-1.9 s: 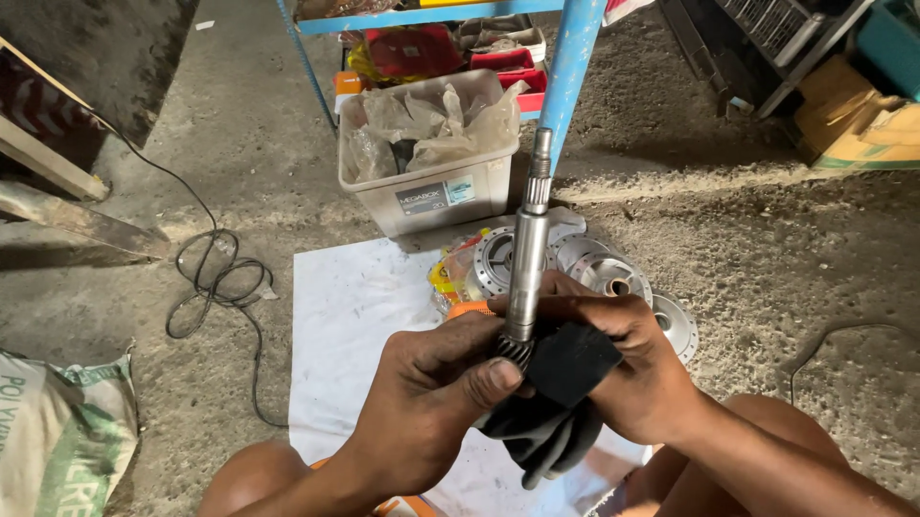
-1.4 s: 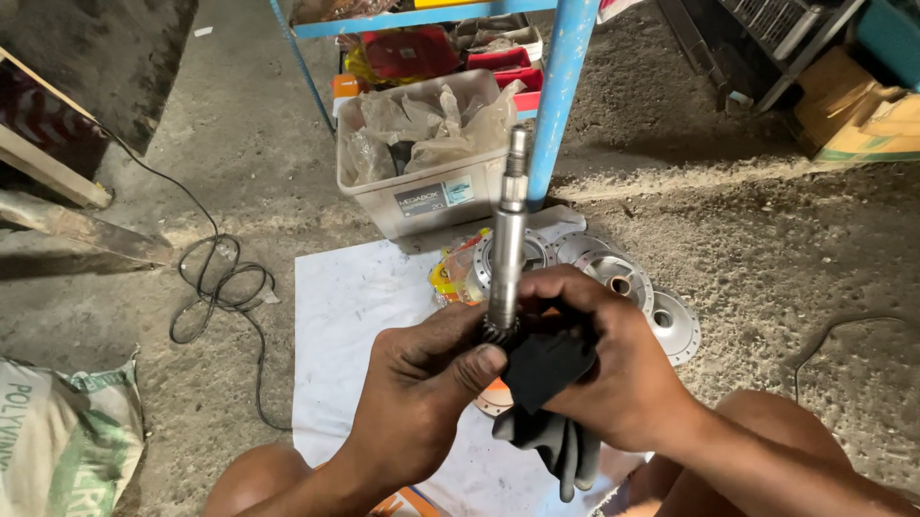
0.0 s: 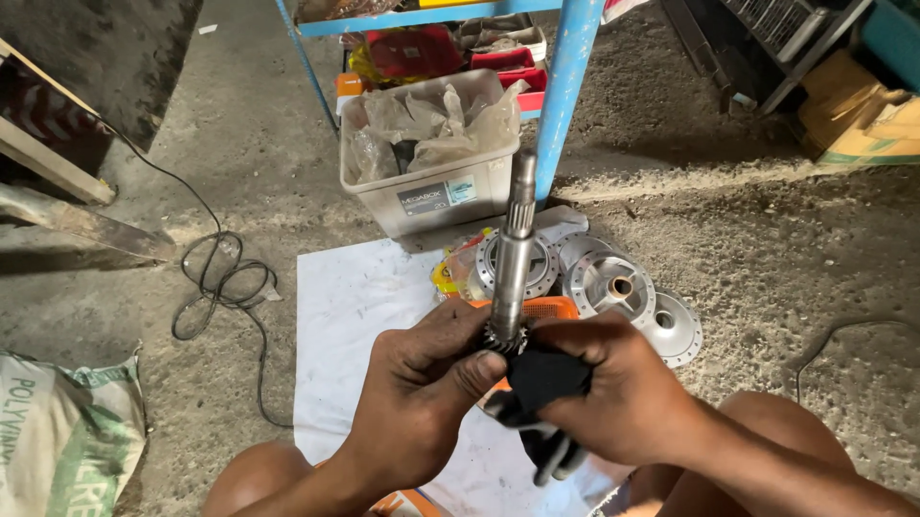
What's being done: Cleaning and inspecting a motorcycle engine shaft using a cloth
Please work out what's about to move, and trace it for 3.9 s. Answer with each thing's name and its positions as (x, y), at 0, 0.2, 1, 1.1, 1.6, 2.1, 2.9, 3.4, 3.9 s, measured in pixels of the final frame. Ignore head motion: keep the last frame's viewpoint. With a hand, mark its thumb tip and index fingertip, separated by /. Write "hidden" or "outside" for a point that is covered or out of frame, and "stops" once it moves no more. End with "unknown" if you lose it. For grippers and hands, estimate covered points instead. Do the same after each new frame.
steel splined gear shaft: (515, 258) (520, 257) (509, 260) (523, 260) (525, 258) (479, 268) (447, 285) (467, 297) (471, 286)
left hand: (508, 363)/(528, 321) (509, 365)/(524, 320) (506, 362)/(529, 314) (505, 367)/(526, 323) (508, 375)/(515, 330) (507, 389)/(491, 342) (481, 351)/(508, 321) (493, 360)/(512, 339) (495, 353)/(505, 351)
right hand: (516, 409)/(509, 387) (534, 387)/(529, 383) (532, 403)/(534, 405) (529, 385)/(541, 388) (546, 384)/(549, 384) (525, 398)/(529, 391) (536, 385)/(537, 376) (547, 396)/(513, 367) (543, 386)/(534, 380)

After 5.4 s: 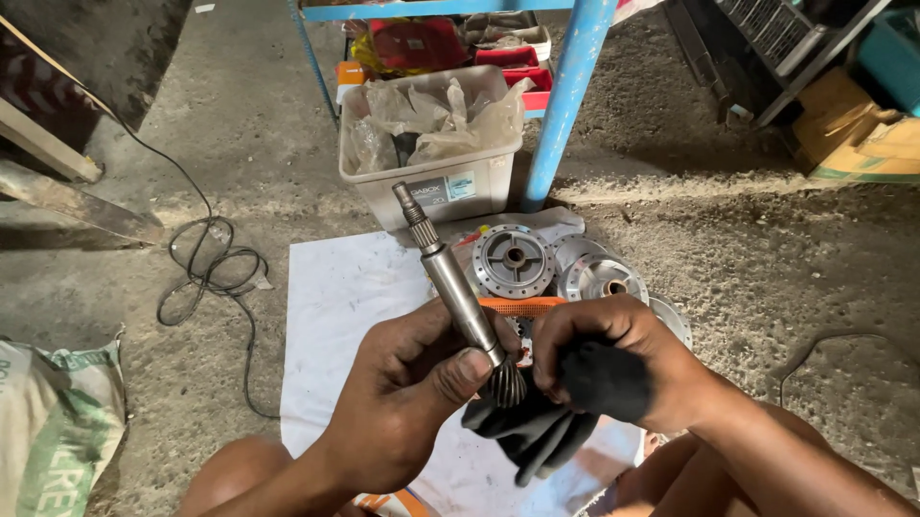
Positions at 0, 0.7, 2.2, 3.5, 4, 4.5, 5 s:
steel splined gear shaft: (456, 294) (473, 284) (482, 314) (515, 339) (495, 317) (453, 289) (440, 275)
black work glove rag: (568, 402) (556, 371) (552, 366) (571, 344) (549, 391) (556, 371) (551, 430)
left hand: (487, 363)/(509, 349) (518, 370)/(495, 351) (499, 378)/(499, 373) (525, 400)/(515, 392) (514, 372)/(515, 366) (443, 294)/(482, 315) (431, 301)/(476, 294)
right hand: (559, 400)/(550, 381) (560, 350)/(550, 303) (551, 365)/(515, 308) (576, 333)/(579, 287) (526, 372)/(513, 330) (524, 387)/(542, 348) (532, 453)/(526, 396)

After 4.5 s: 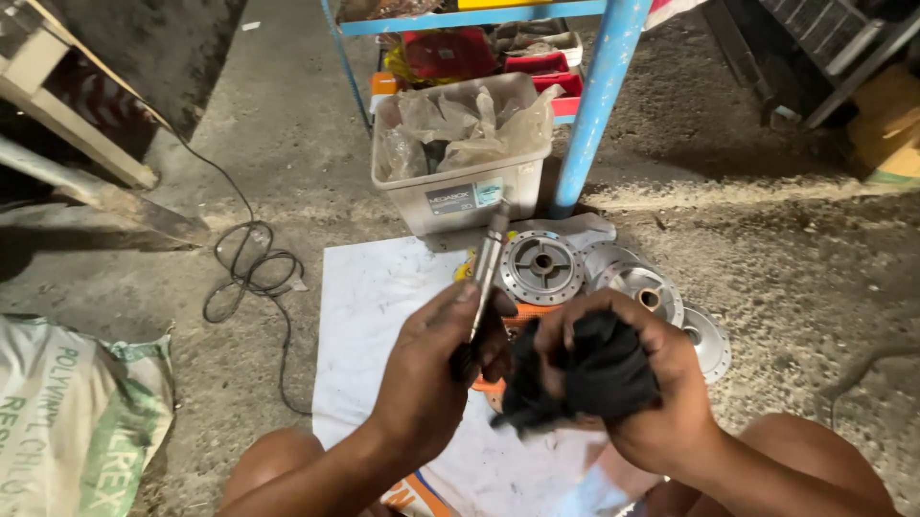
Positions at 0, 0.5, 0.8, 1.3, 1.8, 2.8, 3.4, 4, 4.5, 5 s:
steel splined gear shaft: (482, 287) (469, 273) (471, 272) (509, 284) (539, 219) (518, 228) (517, 234) (524, 247) (524, 237) (524, 236)
black work glove rag: (582, 371) (576, 430) (565, 415) (564, 409) (559, 363) (573, 393) (541, 386) (560, 389) (573, 384) (563, 383)
left hand: (471, 292)/(509, 314) (459, 298)/(503, 293) (460, 304)/(525, 296) (502, 325)/(541, 297) (529, 257)/(556, 236) (513, 269)/(528, 226) (505, 259)/(533, 220) (512, 262)/(543, 222) (513, 263)/(525, 219) (515, 253)/(537, 210)
right hand: (550, 385)/(568, 347) (557, 452)/(552, 395) (543, 410)/(529, 384) (546, 426)/(567, 422) (553, 308)/(557, 328) (556, 350)/(542, 333) (533, 326)/(531, 326) (541, 337)/(538, 328) (541, 328)/(543, 353) (540, 336)/(533, 344)

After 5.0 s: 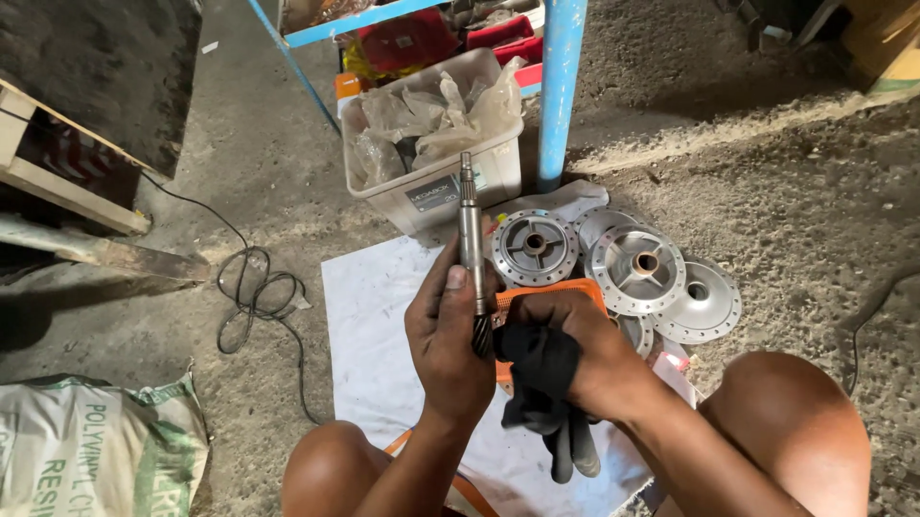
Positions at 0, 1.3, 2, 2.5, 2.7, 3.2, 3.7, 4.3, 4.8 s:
steel splined gear shaft: (473, 254) (482, 249) (490, 242) (486, 245) (488, 244) (490, 252) (488, 254) (490, 252) (483, 249)
black work glove rag: (543, 391) (548, 388) (536, 372) (531, 380) (540, 375) (540, 389) (543, 381) (544, 380) (537, 377)
left hand: (464, 276)/(484, 223) (465, 276)/(484, 228) (470, 257)/(512, 229) (482, 266)/(516, 237) (485, 266)/(518, 237) (476, 265)/(529, 249) (472, 264)/(530, 251) (476, 267)/(536, 256) (471, 266)/(523, 256)
right hand: (514, 346)/(509, 354) (516, 355)/(506, 355) (512, 317)/(518, 341) (507, 318)/(494, 330) (513, 321)/(496, 328) (503, 332)/(508, 346) (528, 333)/(519, 316) (534, 353)/(527, 308) (521, 331)/(530, 317)

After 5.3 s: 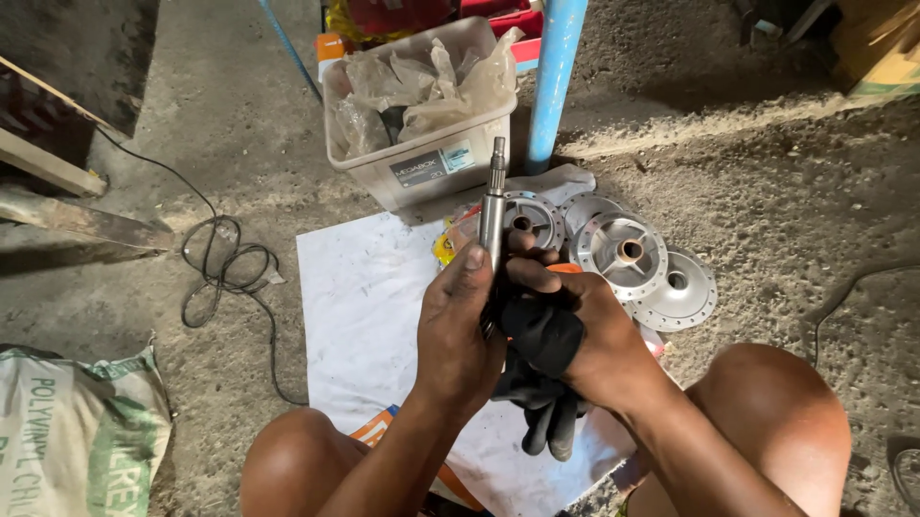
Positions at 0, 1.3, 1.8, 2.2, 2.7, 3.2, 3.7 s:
left hand: (482, 251)/(529, 243) (470, 249)/(523, 253) (462, 251)/(514, 250) (472, 254)/(524, 262) (462, 247)/(510, 240) (473, 241)/(539, 243) (473, 250)/(523, 253)
right hand: (517, 324)/(518, 315) (529, 330)/(539, 318) (507, 324)/(527, 340) (519, 320)/(522, 331) (512, 354)/(513, 356) (514, 319)/(516, 338) (515, 317)/(521, 335)

